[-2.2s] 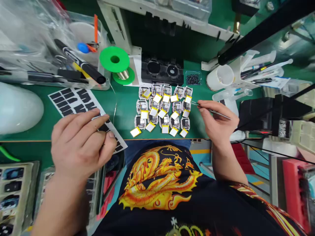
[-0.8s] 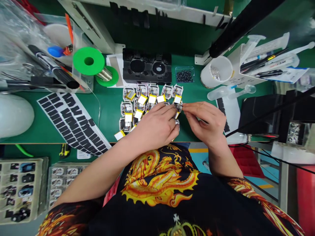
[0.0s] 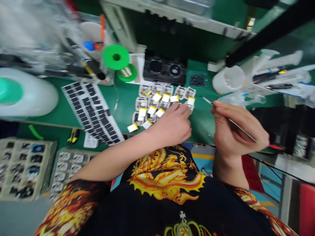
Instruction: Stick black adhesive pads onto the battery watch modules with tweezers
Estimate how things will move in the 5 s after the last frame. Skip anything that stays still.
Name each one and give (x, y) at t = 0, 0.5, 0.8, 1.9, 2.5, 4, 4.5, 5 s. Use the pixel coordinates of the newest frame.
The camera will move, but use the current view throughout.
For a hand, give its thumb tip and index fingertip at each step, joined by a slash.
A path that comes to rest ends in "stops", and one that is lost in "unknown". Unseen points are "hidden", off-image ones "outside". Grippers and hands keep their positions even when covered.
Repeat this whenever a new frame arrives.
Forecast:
metal tweezers: (229, 120) (175, 137) (122, 137) (118, 135) (118, 135) (123, 138) (135, 144) (201, 139)
left hand: (192, 127)/(185, 125) (118, 133)/(117, 141) (84, 133)/(84, 143) (92, 133)/(89, 142) (97, 134)/(94, 142) (112, 135)/(110, 138) (116, 137)/(111, 141) (155, 148)/(150, 152)
right hand: (213, 115)/(216, 108) (163, 131)/(155, 126) (126, 138)/(98, 136) (117, 136)/(102, 134) (117, 136)/(101, 134) (120, 136)/(106, 134) (132, 147)/(118, 144) (192, 134)/(188, 132)

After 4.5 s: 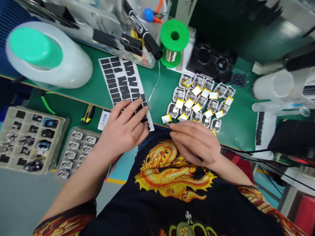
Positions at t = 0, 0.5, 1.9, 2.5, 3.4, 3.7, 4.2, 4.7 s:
metal tweezers: (183, 139) (248, 143) (237, 148) (246, 148) (247, 145) (250, 147) (230, 150) (206, 154)
left hand: (147, 127)/(143, 130) (190, 145)/(186, 148) (209, 150)/(202, 146) (212, 148)/(204, 145) (213, 146)/(207, 140) (214, 145)/(209, 140) (212, 146)/(208, 139) (191, 157)/(183, 157)
right hand: (174, 141)/(169, 136) (233, 136)/(234, 134) (223, 141)/(226, 139) (231, 140)/(236, 137) (232, 138)/(235, 136) (234, 138)/(237, 135) unknown

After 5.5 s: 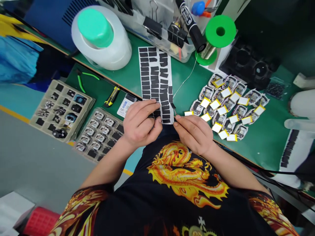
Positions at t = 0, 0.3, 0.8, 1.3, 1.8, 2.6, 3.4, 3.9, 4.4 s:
metal tweezers: (183, 128) (183, 128) (181, 130) (181, 129) (187, 129) (182, 128) (180, 131) (179, 133) (179, 135)
left hand: (159, 119)/(155, 127) (160, 119)/(157, 127) (162, 120)/(158, 127) (165, 119)/(161, 125) (165, 119)/(166, 122) (165, 120)/(166, 123) (165, 120)/(165, 123) (166, 121)/(163, 124) (169, 121)/(164, 124)

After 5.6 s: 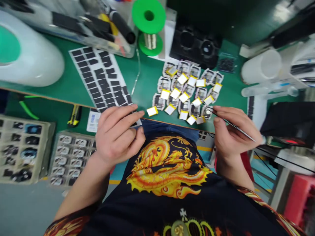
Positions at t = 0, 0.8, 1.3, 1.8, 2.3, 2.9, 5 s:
metal tweezers: (231, 125) (216, 131) (217, 130) (215, 131) (224, 129) (225, 132) (222, 142)
left hand: (143, 129)/(136, 139) (191, 134)/(187, 135) (191, 134)/(186, 134) (192, 134)/(186, 133) (196, 134)/(188, 132) (196, 131)/(188, 128) (192, 131)/(189, 128)
right hand: (214, 121)/(219, 115) (204, 127)/(204, 123) (203, 127)/(204, 122) (203, 128)/(204, 123) (211, 125)/(213, 120) (210, 126)/(212, 122) (203, 133)/(212, 133)

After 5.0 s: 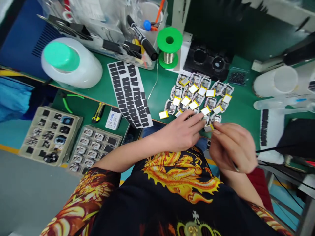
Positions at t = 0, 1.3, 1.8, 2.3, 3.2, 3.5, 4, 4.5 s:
metal tweezers: (225, 149) (230, 143) hidden hidden (160, 132) (156, 131) (157, 135) (158, 136)
left hand: (198, 137)/(195, 135) (202, 139)/(199, 136) (199, 138)/(201, 135) (200, 139)/(196, 137) (145, 130)/(149, 126) (151, 127)/(155, 124) stops
right hand: (209, 140)/(215, 138) (215, 136)/(216, 132) unknown

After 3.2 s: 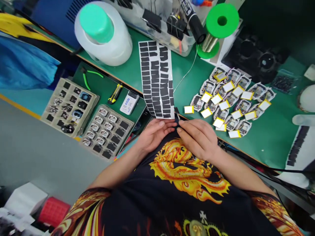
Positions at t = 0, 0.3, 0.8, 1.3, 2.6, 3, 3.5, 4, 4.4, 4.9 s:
metal tweezers: (183, 127) (179, 126) (179, 130) (180, 131) (180, 133) (177, 130) (176, 128) (175, 130) (173, 128) (170, 134)
left hand: (166, 122)/(169, 119) (172, 121)/(175, 118) (172, 121)/(174, 118) (173, 121)/(174, 118) (173, 119)/(175, 118) (173, 113)/(175, 115) (173, 112)/(175, 114) (173, 113)/(175, 115) (171, 112)/(172, 113) (170, 110)/(171, 114)
right hand: (181, 136)/(177, 132) (179, 135)/(172, 131) (178, 134)/(171, 131) (177, 134)/(171, 131) (176, 134)/(171, 131) (177, 134)/(170, 130) (178, 138)/(171, 131) (179, 143)/(171, 135) (170, 145)/(168, 132) (168, 169)/(167, 150)

